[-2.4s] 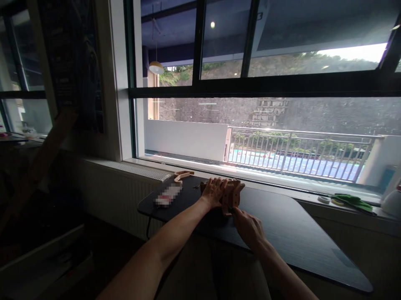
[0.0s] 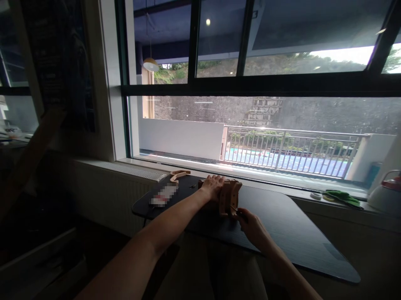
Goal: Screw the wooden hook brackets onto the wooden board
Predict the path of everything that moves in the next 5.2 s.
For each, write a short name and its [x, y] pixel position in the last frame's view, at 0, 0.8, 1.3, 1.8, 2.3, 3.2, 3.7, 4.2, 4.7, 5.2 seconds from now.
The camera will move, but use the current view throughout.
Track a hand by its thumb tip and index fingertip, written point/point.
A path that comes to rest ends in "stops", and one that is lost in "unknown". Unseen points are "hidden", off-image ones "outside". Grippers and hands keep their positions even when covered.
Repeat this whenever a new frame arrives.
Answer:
black-handled screwdriver: [237, 214] [231, 212] [230, 213] [229, 212] [230, 211] [234, 211] stops

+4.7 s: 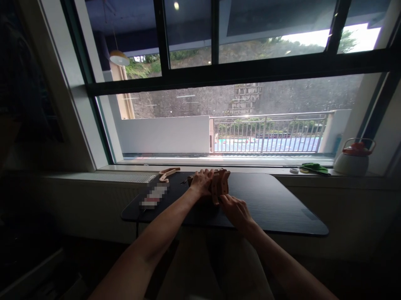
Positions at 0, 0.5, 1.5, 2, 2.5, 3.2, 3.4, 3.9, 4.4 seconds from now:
right hand: [222, 201]/[221, 203] [226, 201]/[223, 196] [226, 196]/[222, 192] [224, 195]/[221, 191] [223, 196]/[218, 192] [226, 197]/[223, 197] [222, 194]/[224, 196] [222, 195]/[221, 194] [223, 194]/[220, 196]

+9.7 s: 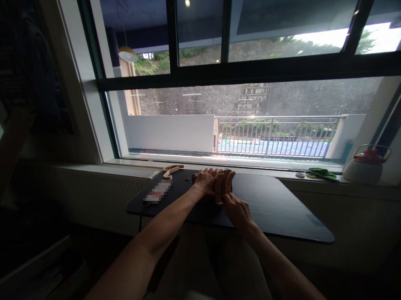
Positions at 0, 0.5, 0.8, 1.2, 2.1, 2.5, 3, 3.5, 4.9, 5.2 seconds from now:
wooden board with two hook brackets attached: [216, 187] [216, 187] [216, 187] [216, 187] [210, 188] [208, 188] [206, 178] stops
black-handled screwdriver: [223, 198] [224, 199] [228, 200] [223, 198] [218, 181] [211, 174] [212, 178] [211, 177] [212, 174] [213, 164]
left hand: [219, 196]/[219, 170] [217, 196]/[219, 170] [219, 195]/[219, 171] [218, 196]/[219, 170] [212, 185]/[217, 177] [209, 180]/[210, 175] [209, 185]/[212, 180] [208, 184]/[212, 179] stops
right hand: [226, 201]/[224, 202] [228, 202]/[223, 202] [227, 197]/[226, 197] [226, 201]/[223, 201] [219, 183]/[219, 185] [218, 176]/[219, 179] [216, 175]/[217, 177] [218, 176]/[218, 178] [214, 170]/[219, 172] [213, 163]/[218, 166]

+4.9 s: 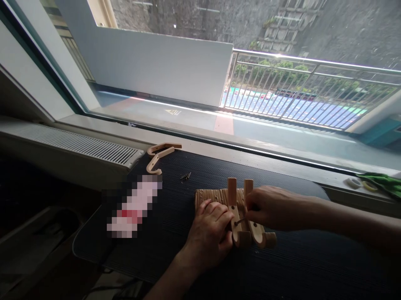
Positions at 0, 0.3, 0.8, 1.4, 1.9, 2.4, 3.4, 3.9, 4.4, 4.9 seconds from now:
black-handled screwdriver: [242, 220] [248, 200] [240, 204] [237, 204] [237, 203] [235, 204] [241, 200] [237, 201] [236, 202] [257, 215]
left hand: [229, 233]/[237, 219] [230, 238]/[237, 218] [234, 244]/[238, 222] [234, 241]/[239, 224] [234, 239]/[239, 223] [235, 239]/[238, 221] [235, 240]/[238, 223] [236, 240]/[238, 222] [235, 240]/[238, 222] [216, 220]/[218, 200]
right hand: [248, 214]/[259, 221] [250, 199]/[258, 206] [246, 200]/[253, 205] [244, 201]/[245, 202] [243, 197]/[247, 201] [242, 197]/[244, 202] [247, 199]/[249, 201] [244, 197]/[248, 201] [245, 195]/[248, 200] [259, 222]/[254, 215]

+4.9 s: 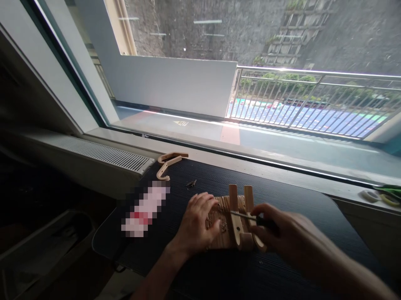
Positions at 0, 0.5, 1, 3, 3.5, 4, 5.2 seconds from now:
wooden board with two hook brackets attached: [226, 222] [238, 225] [239, 225] [267, 240] stops
black-handled screwdriver: [256, 219] [249, 244] [250, 250] [301, 254] hidden hidden hidden
light wooden hook bracket: [165, 166] [165, 166] [165, 166] [192, 177] [221, 258] [238, 252] [248, 298]
left hand: [218, 224]/[220, 205] [223, 226]/[216, 200] [223, 225]/[216, 200] [201, 188]/[196, 183] [246, 265]/[236, 263] [222, 240]/[216, 226] [237, 297]/[233, 284]
right hand: [257, 225]/[253, 219] [254, 244]/[250, 241] [256, 251]/[251, 236] [294, 258]/[282, 249] unknown

